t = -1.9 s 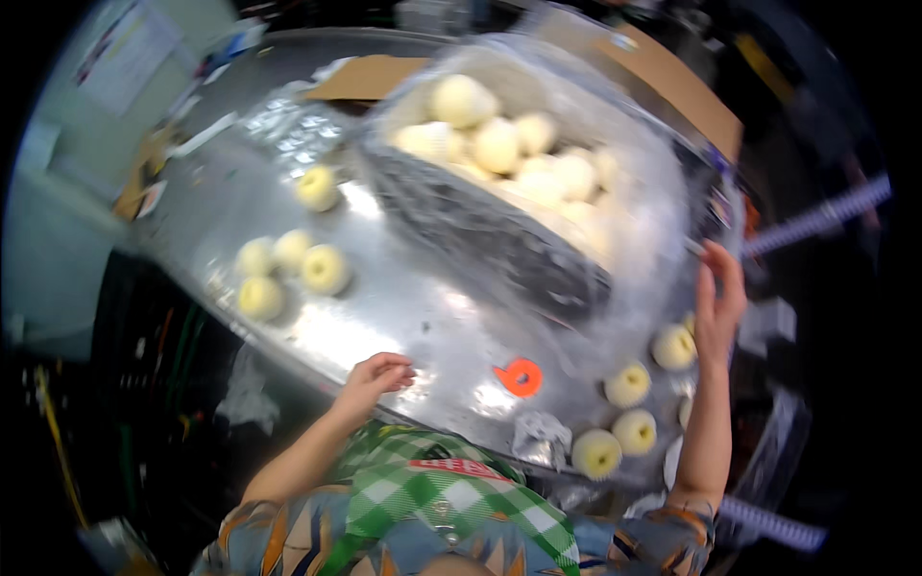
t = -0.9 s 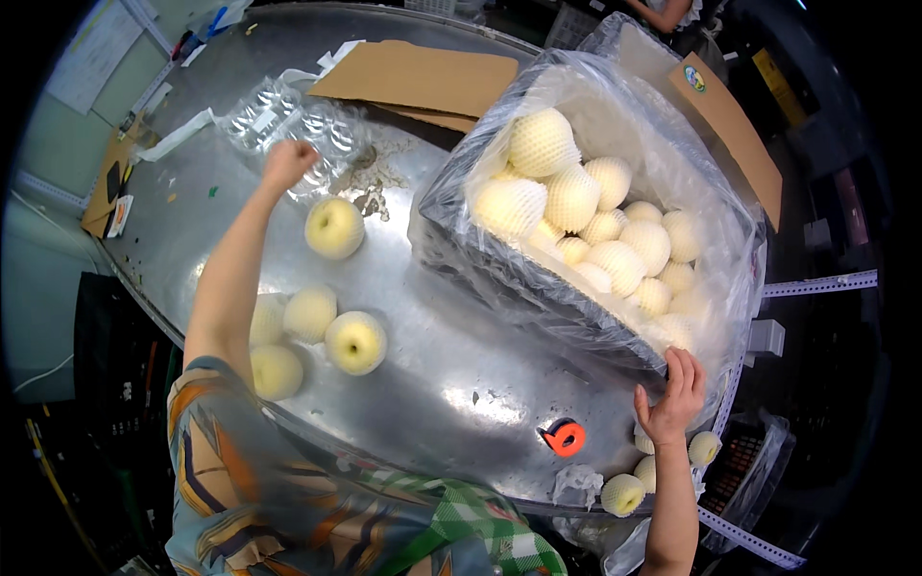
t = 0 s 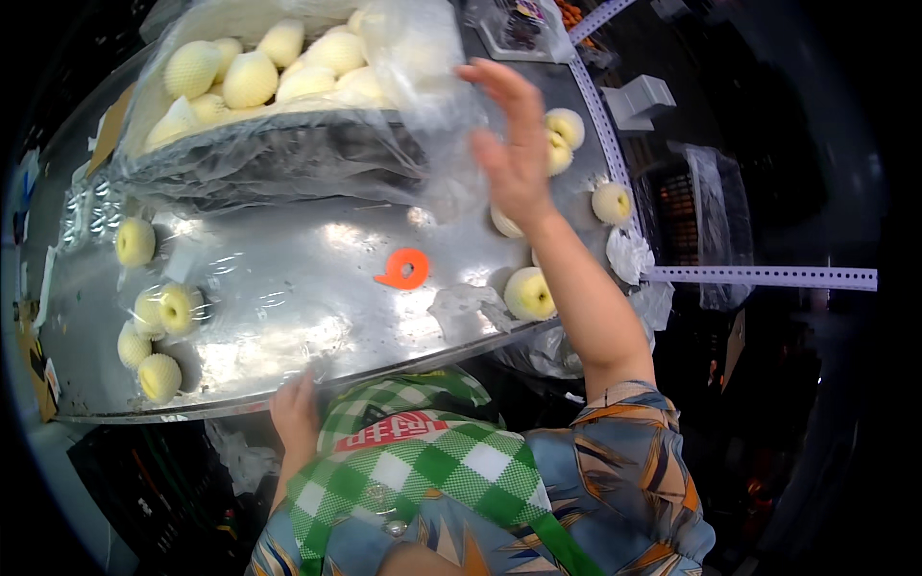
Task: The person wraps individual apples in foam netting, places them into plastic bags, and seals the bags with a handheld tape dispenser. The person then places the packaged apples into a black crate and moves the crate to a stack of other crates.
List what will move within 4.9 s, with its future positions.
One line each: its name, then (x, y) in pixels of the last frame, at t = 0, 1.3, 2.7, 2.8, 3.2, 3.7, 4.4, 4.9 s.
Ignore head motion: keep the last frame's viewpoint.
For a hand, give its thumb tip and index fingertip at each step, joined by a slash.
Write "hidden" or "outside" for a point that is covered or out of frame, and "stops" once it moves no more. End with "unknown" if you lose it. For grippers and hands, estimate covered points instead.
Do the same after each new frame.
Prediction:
clear plastic clamshell container: (230, 305) (295, 311) (290, 294) (291, 288) (288, 285) (286, 283) (280, 291) (280, 291)
greenish-yellow apple in foam net: hidden (399, 378) (344, 360) (347, 359) (347, 359) (348, 352) (347, 357) (350, 359)
left hand: (310, 394)/(311, 371) (386, 391)/(368, 335) (364, 379)/(323, 336) (368, 377)/(325, 334) (377, 386)/(329, 336) (367, 374)/(331, 332) (356, 392)/(314, 345) (353, 387)/(310, 346)
right hand: (465, 134)/(484, 71) (424, 410)/(400, 339) (403, 316)/(398, 297) (401, 316)/(397, 298) (399, 306)/(392, 290) (394, 314)/(387, 293) (588, 208)/(615, 175) (606, 198)/(630, 178)

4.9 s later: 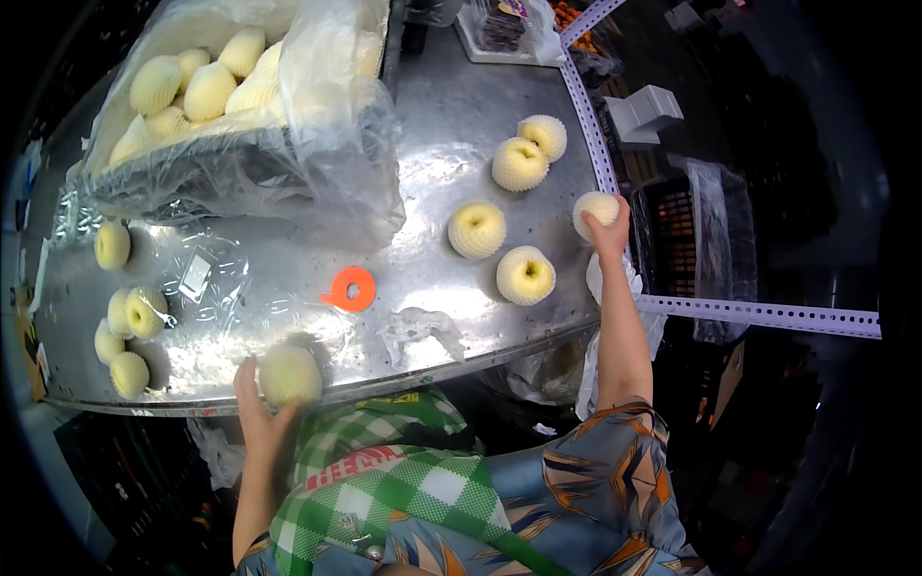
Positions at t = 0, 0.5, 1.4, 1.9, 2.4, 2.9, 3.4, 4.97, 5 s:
greenish-yellow apple in foam net: (290, 376) (292, 372) (284, 374) (267, 379) (282, 390) (238, 381) hidden hidden hidden
pale yellow apple in foam net: (596, 215) (331, 330) (304, 336) (275, 332) stops
large yellow apple in foam net: (242, 50) (242, 50) (242, 50) (242, 50) (244, 61) (160, 71) (216, 373) (251, 400) (250, 400)
left hand: (292, 404)/(251, 360) (314, 399)/(289, 360) (304, 400)/(287, 371) (289, 408)/(270, 377) (301, 420)/(295, 406) (257, 394)/(223, 359) (241, 392)/(202, 344) (285, 422)/(236, 370) (283, 423)/(234, 370)
right hand: (586, 216)/(616, 195) (335, 346)/(348, 291) (314, 351)/(312, 307) (210, 234)/(202, 191) (259, 78)/(236, 47) (165, 77)/(158, 50) (237, 357)/(220, 335) (278, 397)/(247, 353) (278, 394)/(247, 353)

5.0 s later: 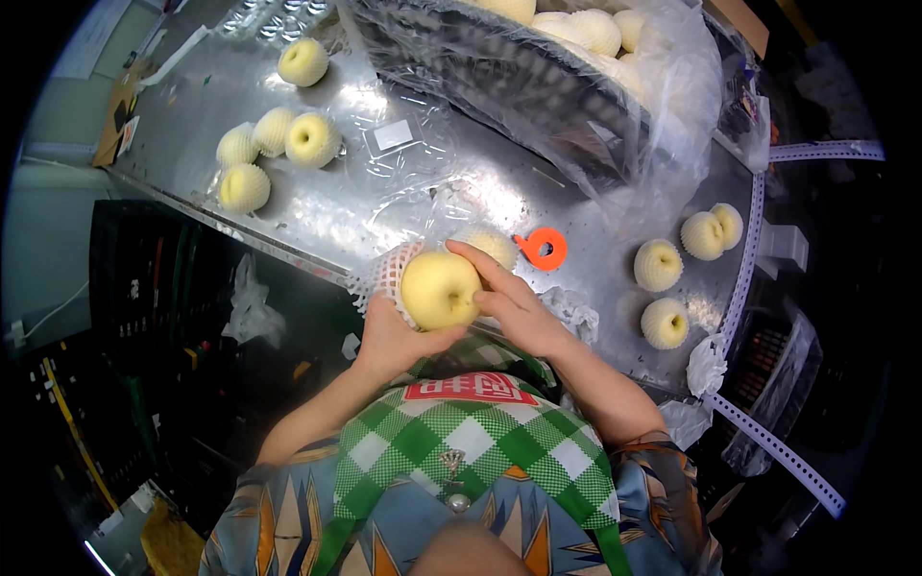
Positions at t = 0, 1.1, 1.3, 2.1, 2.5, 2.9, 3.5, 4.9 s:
large yellow apple in foam net: (438, 291) (430, 283) (430, 280) (444, 270) (444, 269) (442, 269) (440, 275) (415, 296)
left hand: (466, 331)/(425, 253) (443, 323)/(421, 242) (436, 320)/(416, 240) (431, 282)/(419, 238) (428, 277)/(416, 235) (420, 270)/(433, 246) (400, 261)/(449, 254) (389, 306)/(418, 255)
right hand: (469, 301)/(455, 245) (464, 306)/(446, 241) (462, 308)/(447, 237) (459, 299)/(473, 225) (468, 305)/(473, 223) (459, 293)/(469, 225) (448, 306)/(464, 233) (454, 331)/(464, 289)

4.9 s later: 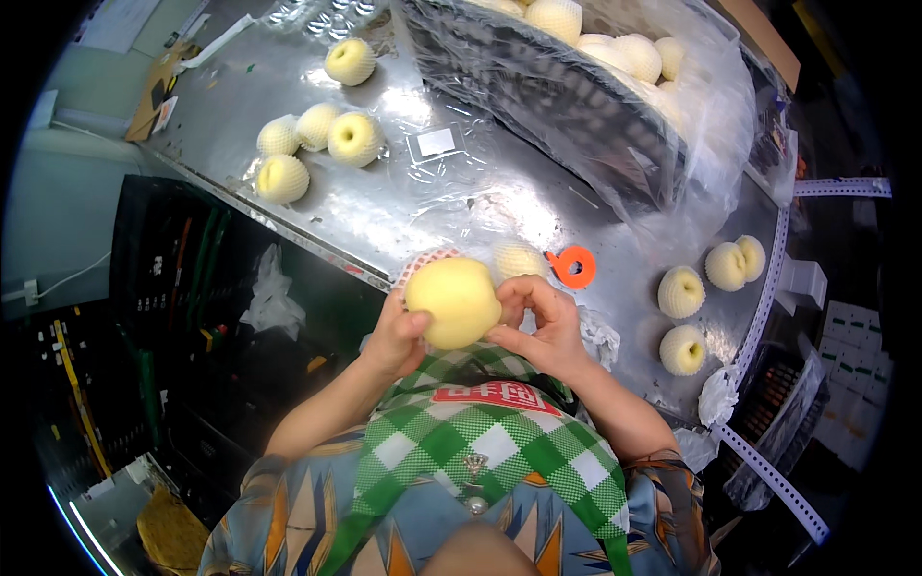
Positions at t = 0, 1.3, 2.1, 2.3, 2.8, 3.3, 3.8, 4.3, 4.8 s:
large yellow apple in foam net: (451, 301) (464, 300) (453, 318) (433, 310) (466, 314) (437, 325) (425, 331) (403, 300) (446, 252)
left hand: (426, 308)/(456, 262) (430, 274)/(462, 266) (453, 351)/(458, 279) (396, 279)/(453, 281) (419, 282)/(445, 274) (402, 292)/(449, 292) (400, 302)/(441, 298) (353, 285)/(416, 258) (398, 223)/(446, 216)
right hand: (485, 339)/(498, 299) (466, 344)/(468, 265) (463, 297)/(475, 275) (498, 265)/(491, 264) (482, 261)/(463, 276) (473, 301)/(461, 278) (437, 340)/(427, 294) (466, 216)/(452, 195) (455, 195)/(451, 202)

